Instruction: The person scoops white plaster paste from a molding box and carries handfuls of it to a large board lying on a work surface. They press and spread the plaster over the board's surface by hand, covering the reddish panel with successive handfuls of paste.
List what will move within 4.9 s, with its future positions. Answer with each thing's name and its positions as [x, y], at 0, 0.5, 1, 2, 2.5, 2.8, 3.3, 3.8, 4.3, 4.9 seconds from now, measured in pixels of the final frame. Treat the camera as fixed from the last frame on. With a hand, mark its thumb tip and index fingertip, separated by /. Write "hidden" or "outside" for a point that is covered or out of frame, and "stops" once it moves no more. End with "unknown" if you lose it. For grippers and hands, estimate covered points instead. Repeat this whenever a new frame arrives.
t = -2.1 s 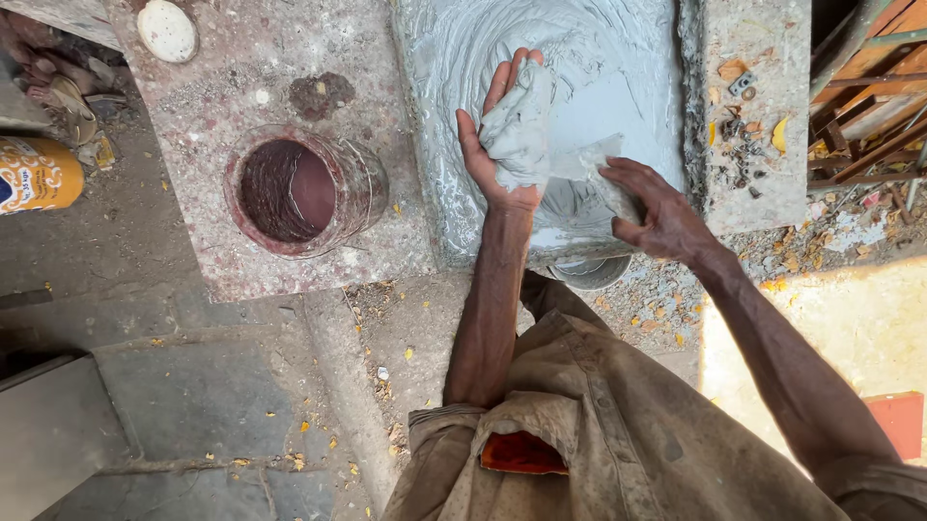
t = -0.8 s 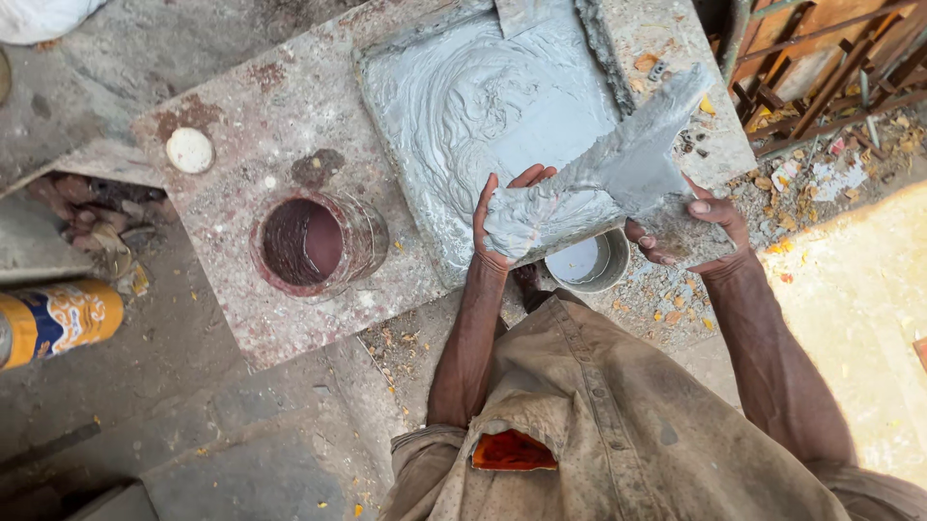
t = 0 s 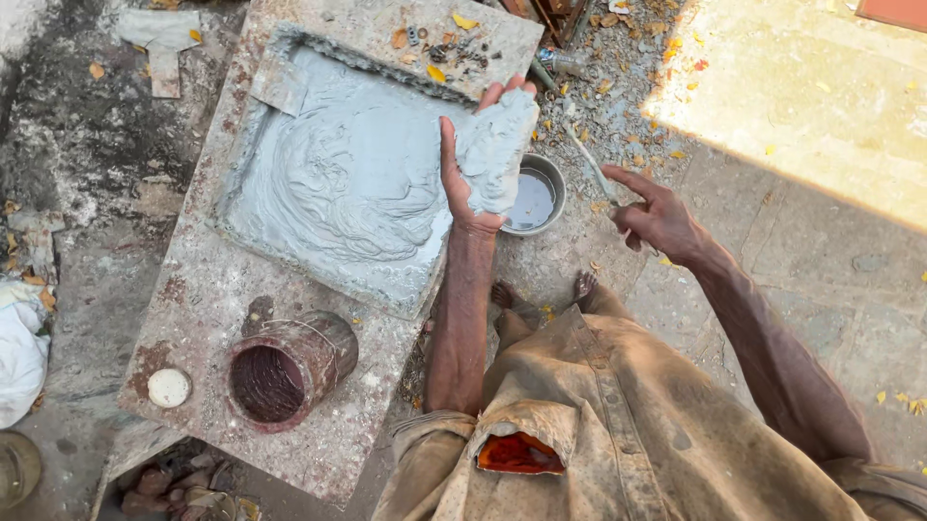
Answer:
T-shaped putty scraper: [597, 171] [762, 246] outside [891, 18] outside outside outside outside outside outside
lump of white plaster paste: [495, 148] [726, 184] [900, 164] outside outside outside outside outside outside outside
left hand: [440, 120]/[499, 81] [745, 121]/[770, 152] outside/[922, 131] outside outside outside outside outside outside outside
right hand: [614, 219]/[604, 172] [800, 240]/[748, 216] outside outside outside outside outside outside outside outside

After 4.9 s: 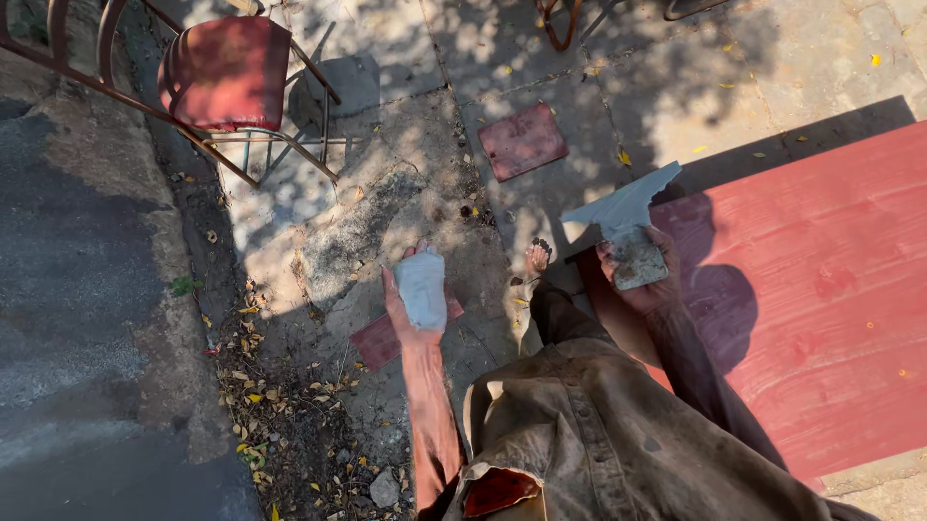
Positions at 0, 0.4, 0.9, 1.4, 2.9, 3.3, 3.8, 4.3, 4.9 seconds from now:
T-shaped putty scraper: [627, 224] [617, 64] outside outside outside outside outside outside outside
lump of white plaster paste: [422, 289] [389, 169] outside outside outside outside outside outside outside
left hand: [382, 270]/[411, 251] [346, 150]/[373, 134] outside outside outside outside outside outside outside
right hand: [653, 229]/[616, 225] [641, 60]/[616, 58] outside outside outside outside outside outside outside

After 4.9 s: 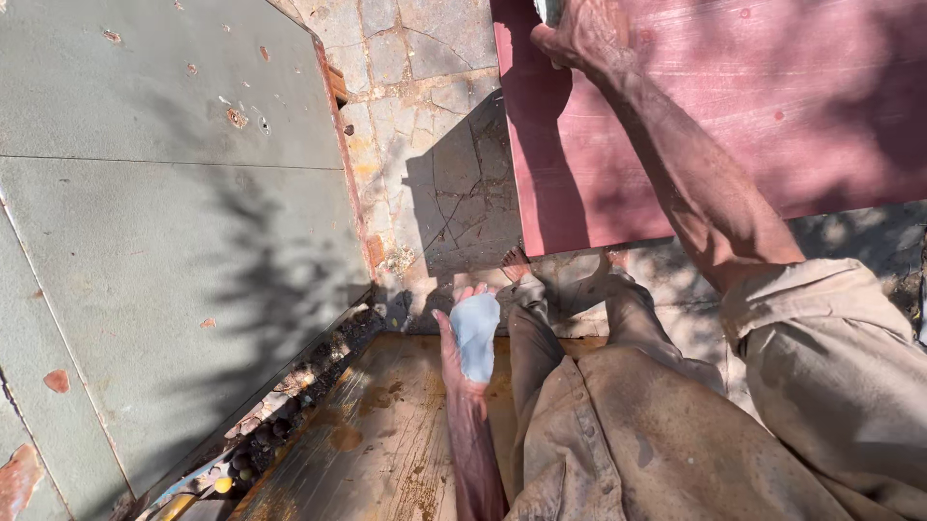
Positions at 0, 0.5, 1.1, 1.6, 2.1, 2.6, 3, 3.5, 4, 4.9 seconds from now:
T-shaped putty scraper: [547, 10] [543, 15] [538, 20] [562, 180] [560, 263] [606, 260] [636, 206] [592, 5] [594, 10] [588, 267]
lump of white plaster paste: [475, 333] [470, 330] [468, 329] [460, 324] [457, 329] [531, 260] [505, 192] [497, 338] [496, 329] [471, 318]
left hand: [434, 314]/[470, 287] [430, 312]/[465, 289] [430, 310]/[463, 286] [421, 305]/[456, 279] [417, 312]/[451, 280] [492, 242]/[536, 207] [446, 170]/[514, 133] [460, 314]/[494, 289] [460, 307]/[492, 283] [433, 292]/[473, 264]

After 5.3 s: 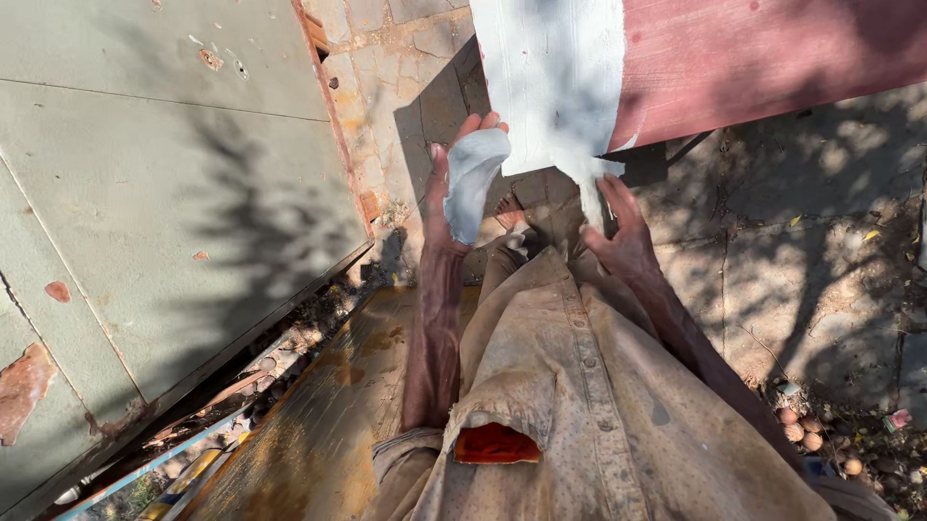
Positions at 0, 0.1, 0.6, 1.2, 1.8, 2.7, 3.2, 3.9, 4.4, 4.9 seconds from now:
T-shaped putty scraper: [585, 174] [613, 167] [677, 163] [742, 126] [641, 103] outside outside outside [599, 170] [569, 177]
lump of white plaster paste: [472, 179] [499, 154] [644, 122] [705, 69] [603, 80] [528, 134] [525, 230] [518, 221] [484, 239] [528, 209]
left hand: [433, 146]/[479, 114] [461, 119]/[515, 86] [675, 5]/outside outside [512, 54]/outside [486, 92]/[525, 85] [487, 198]/[523, 185] [481, 182]/[518, 170] [454, 198]/[490, 188] [500, 152]/[546, 148]
right hand: [587, 229]/[598, 177] [618, 207]/[609, 157] [730, 152]/[638, 145] [811, 94]/[722, 101] [665, 155]/[658, 76] outside unknown

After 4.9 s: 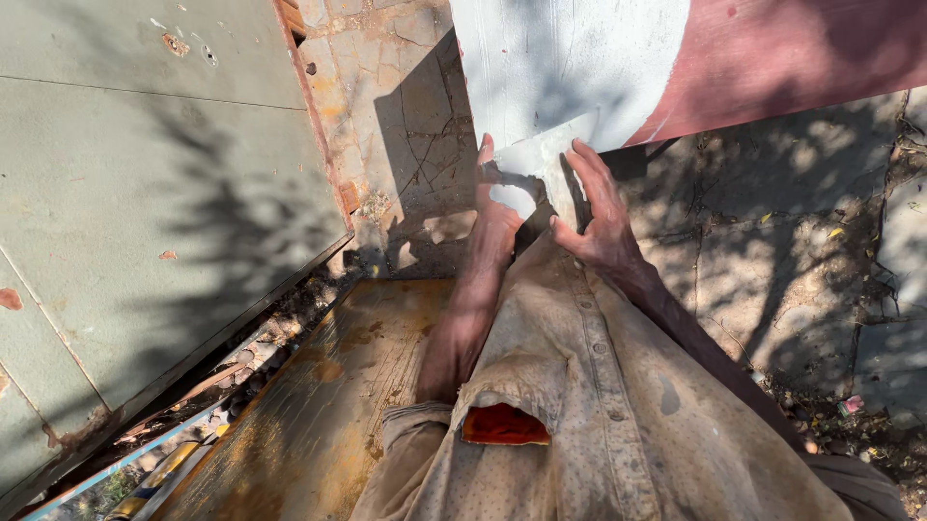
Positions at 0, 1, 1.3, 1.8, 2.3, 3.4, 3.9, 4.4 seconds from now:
T-shaped putty scraper: [552, 165] [629, 128] [678, 44] [699, 69] [648, 132] outside outside outside
lump of white plaster paste: [511, 197] [552, 118] [501, 119] [538, 93] [605, 69] hidden hidden hidden
left hand: [483, 138]/[529, 135] [491, 41]/[587, 44] [430, 81]/[509, 36] [457, 51]/outside outside [504, 118]/[532, 110] [519, 176]/[547, 163] [515, 169]/[544, 155]
right hand: [555, 227]/[571, 160] [688, 150]/[620, 121] [704, 78]/[652, 39] [727, 92]/[688, 83] [690, 113]/[614, 114] outside unknown

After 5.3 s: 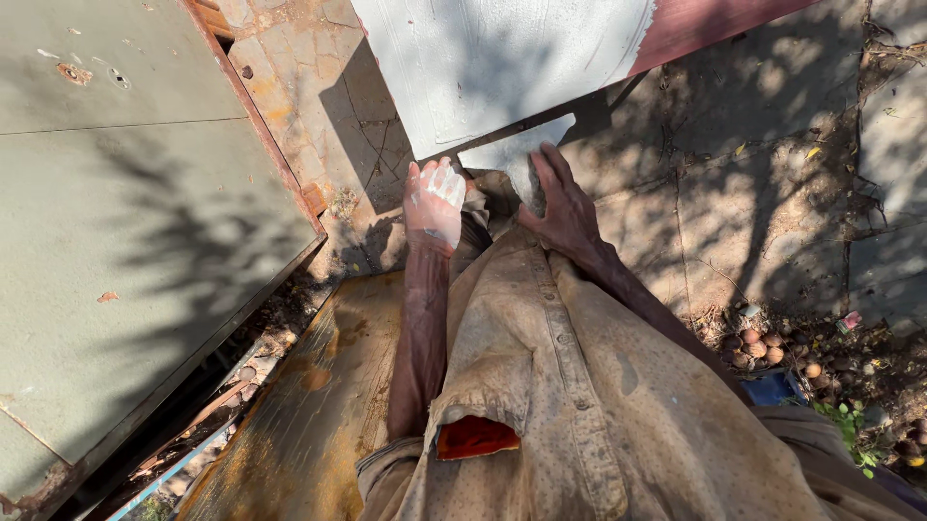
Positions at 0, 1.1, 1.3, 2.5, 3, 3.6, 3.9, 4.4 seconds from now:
T-shaped putty scraper: [520, 156] [472, 147] outside outside outside outside [449, 155] [436, 158]
left hand: [409, 169]/[439, 156] [394, 91]/[432, 51] [349, 149]/[390, 118] [378, 212]/[404, 187] [371, 234]/[393, 207] [362, 225]/[386, 200] [344, 230]/[371, 206] [370, 97]/[456, 56]
right hand: [522, 207]/[536, 148] [518, 110]/[460, 133] outside outside outside [400, 35]/outside [457, 208]/[451, 153] [468, 221]/[441, 151]

